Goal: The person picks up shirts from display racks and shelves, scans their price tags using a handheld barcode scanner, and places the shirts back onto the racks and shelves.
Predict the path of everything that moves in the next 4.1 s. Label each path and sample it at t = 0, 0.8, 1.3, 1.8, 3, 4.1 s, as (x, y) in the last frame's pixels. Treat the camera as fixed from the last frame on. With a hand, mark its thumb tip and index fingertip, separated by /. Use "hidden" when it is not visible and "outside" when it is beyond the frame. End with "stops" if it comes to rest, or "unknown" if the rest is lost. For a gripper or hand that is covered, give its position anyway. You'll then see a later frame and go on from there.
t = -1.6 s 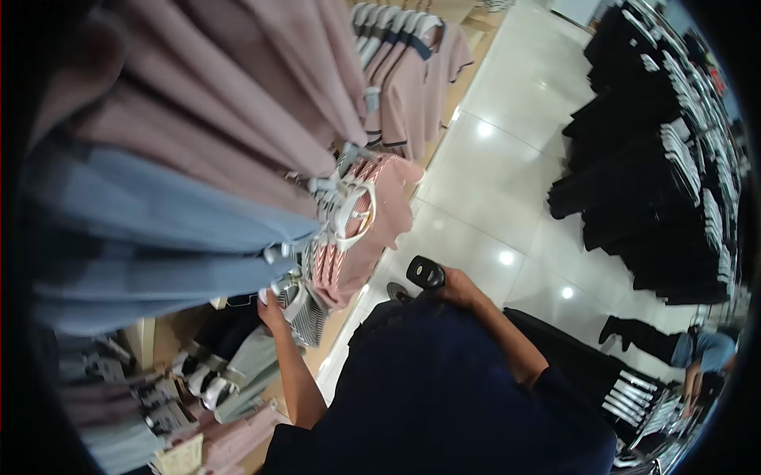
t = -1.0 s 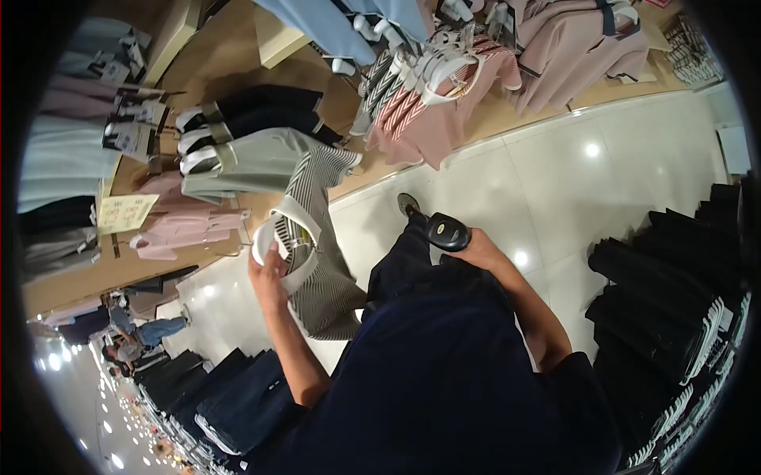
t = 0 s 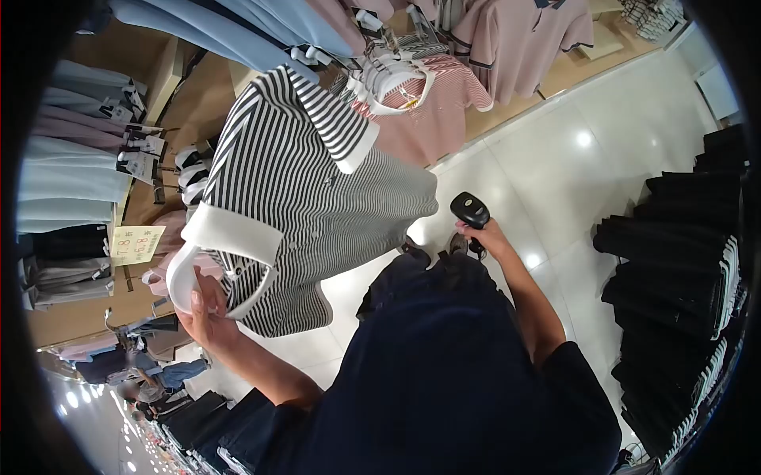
black handheld barcode scanner: (470, 211) (441, 216) (375, 206) (364, 177) (427, 189) (449, 178)
black-and-white striped polo shirt: (309, 208) (315, 204) (342, 255) (358, 248) (299, 207) hidden
left hand: (192, 289)/(186, 261) (254, 225)/(251, 221) (329, 230)/(321, 210) (347, 214)/(337, 197) (287, 188)/(277, 183) (311, 107)/(310, 100)
right hand: (462, 231)/(460, 225) (435, 240)/(435, 223) (370, 243)/(353, 213) (364, 212)/(357, 181) (422, 209)/(431, 210) (435, 188)/(439, 191)

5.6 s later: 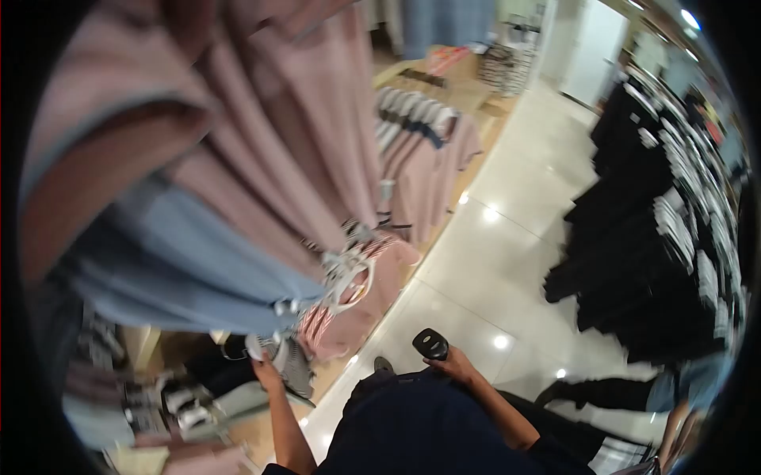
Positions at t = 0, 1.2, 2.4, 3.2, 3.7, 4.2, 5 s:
black handheld barcode scanner: (430, 346) (422, 410) (439, 403) (470, 322) (483, 320) (516, 281) (544, 284)
black-and-white striped polo shirt: (290, 365) (429, 435) (392, 428) (315, 376) (287, 376) (304, 373) hidden
left hand: (263, 351)/(257, 349) (421, 439)/(390, 432) (377, 444)/(358, 439) (265, 337)/(253, 329) (263, 323)/(256, 322) (277, 335)/(272, 339) (435, 246)/(434, 251)
right hand: (426, 361)/(431, 351) (436, 429)/(420, 419) (451, 419)/(449, 412) (466, 337)/(468, 332) (473, 329)/(478, 326) (514, 290)/(514, 287) (537, 289)/(539, 295)

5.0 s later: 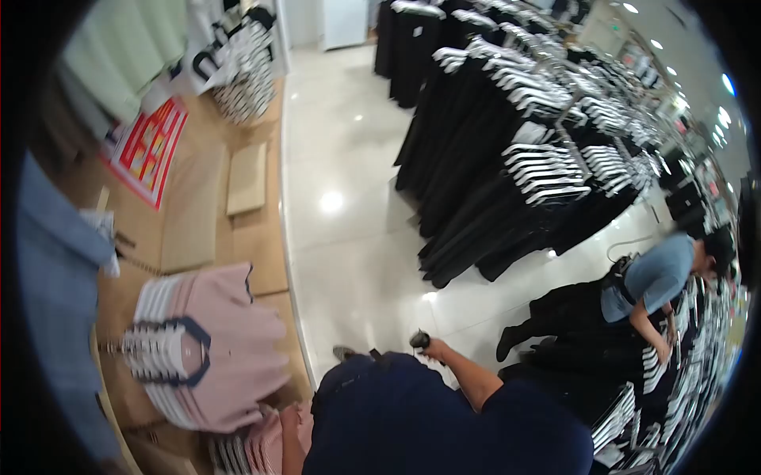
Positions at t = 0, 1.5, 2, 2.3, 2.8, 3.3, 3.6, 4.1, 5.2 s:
black handheld barcode scanner: (420, 341) (317, 251) (317, 255) (262, 309) (257, 288) (223, 309) (224, 280) (227, 277) (260, 296)
left hand: (295, 404)/(299, 409) (345, 362)/(347, 363) (420, 376)/(420, 372) (315, 423)/(321, 415) (244, 337)/(243, 333) (234, 374)/(231, 372) (233, 357)/(238, 349) (211, 355)/(197, 353) (207, 384)/(189, 376)
right hand: (416, 355)/(423, 354) (330, 257)/(330, 253) (326, 253)/(325, 250) (277, 306)/(275, 301) (271, 296)/(270, 294) (238, 311)/(238, 309) (238, 283)/(238, 283) (239, 281)/(243, 276) (271, 307)/(273, 302)

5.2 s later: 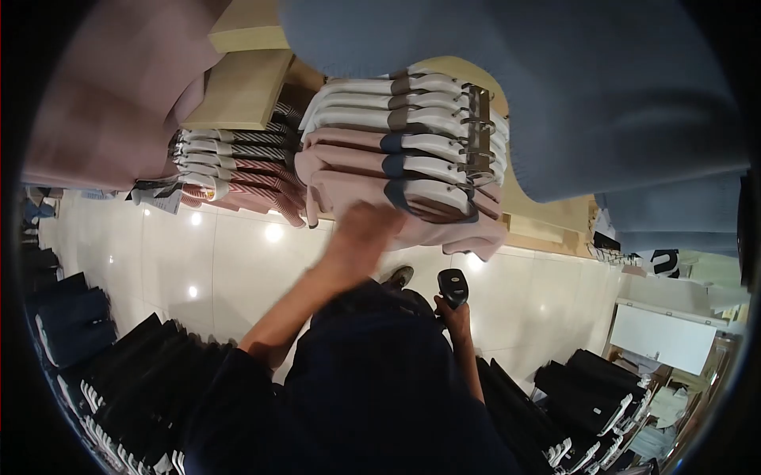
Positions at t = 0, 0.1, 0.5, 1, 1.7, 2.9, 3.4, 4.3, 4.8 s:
black handheld barcode scanner: (452, 287) (451, 290) (456, 291) (490, 308) (475, 294) (503, 307) (427, 346) (471, 306) (473, 301)
pink polo shirt with navy collar: (410, 220) (413, 217) (438, 221) (431, 246) (467, 343) (410, 282) (350, 286) (389, 233) (406, 204)
left hand: (388, 241)/(408, 220) (362, 200)/(371, 176) (420, 228)/(406, 205) (402, 375)/(386, 365) outside (447, 356)/(443, 347) (377, 319)/(372, 322) (430, 237)/(411, 213) (406, 201)/(412, 179)
right hand: (437, 300)/(440, 297) (436, 304)/(439, 302) (443, 304)/(447, 309) (480, 320)/(482, 322) (471, 300)/(462, 295) (484, 327)/(484, 319) (424, 372)/(424, 357) (459, 320)/(462, 325) (460, 310)/(462, 317)

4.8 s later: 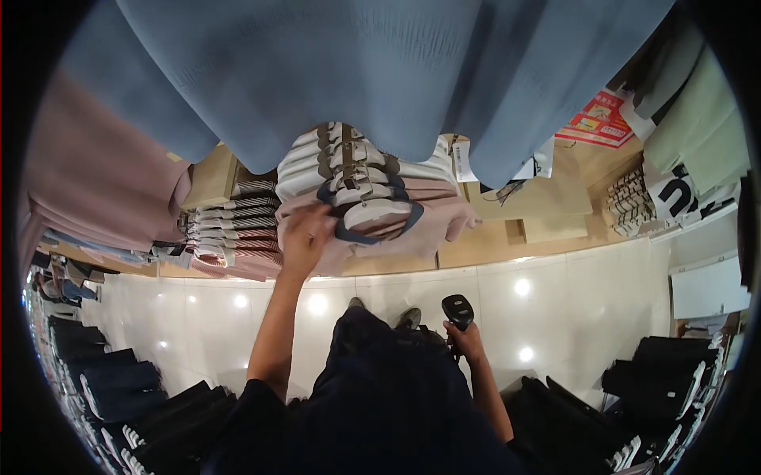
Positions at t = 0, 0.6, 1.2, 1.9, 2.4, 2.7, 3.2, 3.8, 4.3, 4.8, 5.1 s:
black handheld barcode scanner: (458, 312) (409, 349) (381, 350) (400, 395) (445, 416) (453, 415) (476, 417) (477, 433) (309, 452) (353, 437) (351, 424)
pink polo shirt with navy collar: (351, 199) (352, 196) (303, 280) (327, 332) (400, 321) (410, 334) (381, 312) (367, 323) (380, 364) (321, 329) (319, 320)
left hand: (330, 226)/(327, 208) (337, 210)/(343, 197) (281, 302)/(280, 300) (280, 370)/(273, 361) (280, 412)/(273, 384) (241, 432)/(234, 389) (230, 395)/(230, 369) (282, 357)/(283, 335) (342, 414)/(353, 401) (318, 388)/(316, 374) (315, 384)/(312, 369)
right hand: (446, 324)/(451, 331) (395, 353)/(396, 360) (366, 358)/(373, 362) (382, 404)/(387, 403) (428, 415)/(434, 408) (449, 411)/(447, 402) (461, 412)/(464, 406) (458, 427)/(467, 424) (323, 450)/(324, 446) (338, 449)/(344, 444) (339, 434)/(343, 437)

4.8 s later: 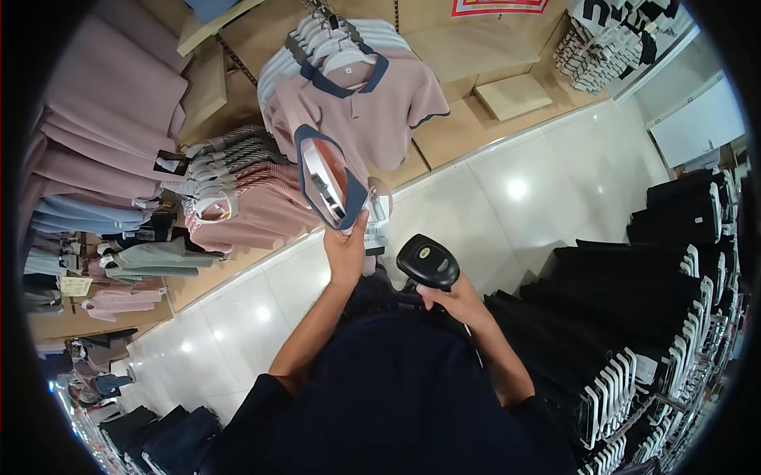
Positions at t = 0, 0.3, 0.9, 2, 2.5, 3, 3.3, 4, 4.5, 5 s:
black handheld barcode scanner: (428, 262) (418, 246) (390, 191) (322, 99) (311, 102) (315, 98) (317, 94) (317, 96) (362, 137) (372, 149)
pink polo shirt with navy collar: (363, 113) (363, 113) (363, 113) (383, 92) (372, 89) (368, 85) (370, 79) (371, 71) (348, 79) (348, 79)
pink polo shirt with navy collar: (345, 202) (337, 197) (313, 229) (318, 81) (320, 83) (328, 77) (328, 77) (313, 81) (328, 96) (328, 96)
left hand: (365, 212)/(356, 202) (360, 217)/(350, 205) (284, 223)/(270, 224) (306, 68)/(298, 69) (304, 85)/(298, 84) (331, 68)/(323, 65) (328, 74)/(321, 74) (312, 80)/(310, 69) (311, 80)/(311, 67) (300, 158)/(302, 155)
right hand: (419, 289)/(422, 284) (411, 267)/(417, 276) (388, 210)/(393, 192) (330, 109)/(333, 93) (320, 113)/(322, 95) (320, 108)/(325, 95) (324, 103)/(328, 90) (327, 105)/(326, 88) (361, 153)/(366, 131) (375, 164)/(374, 149)

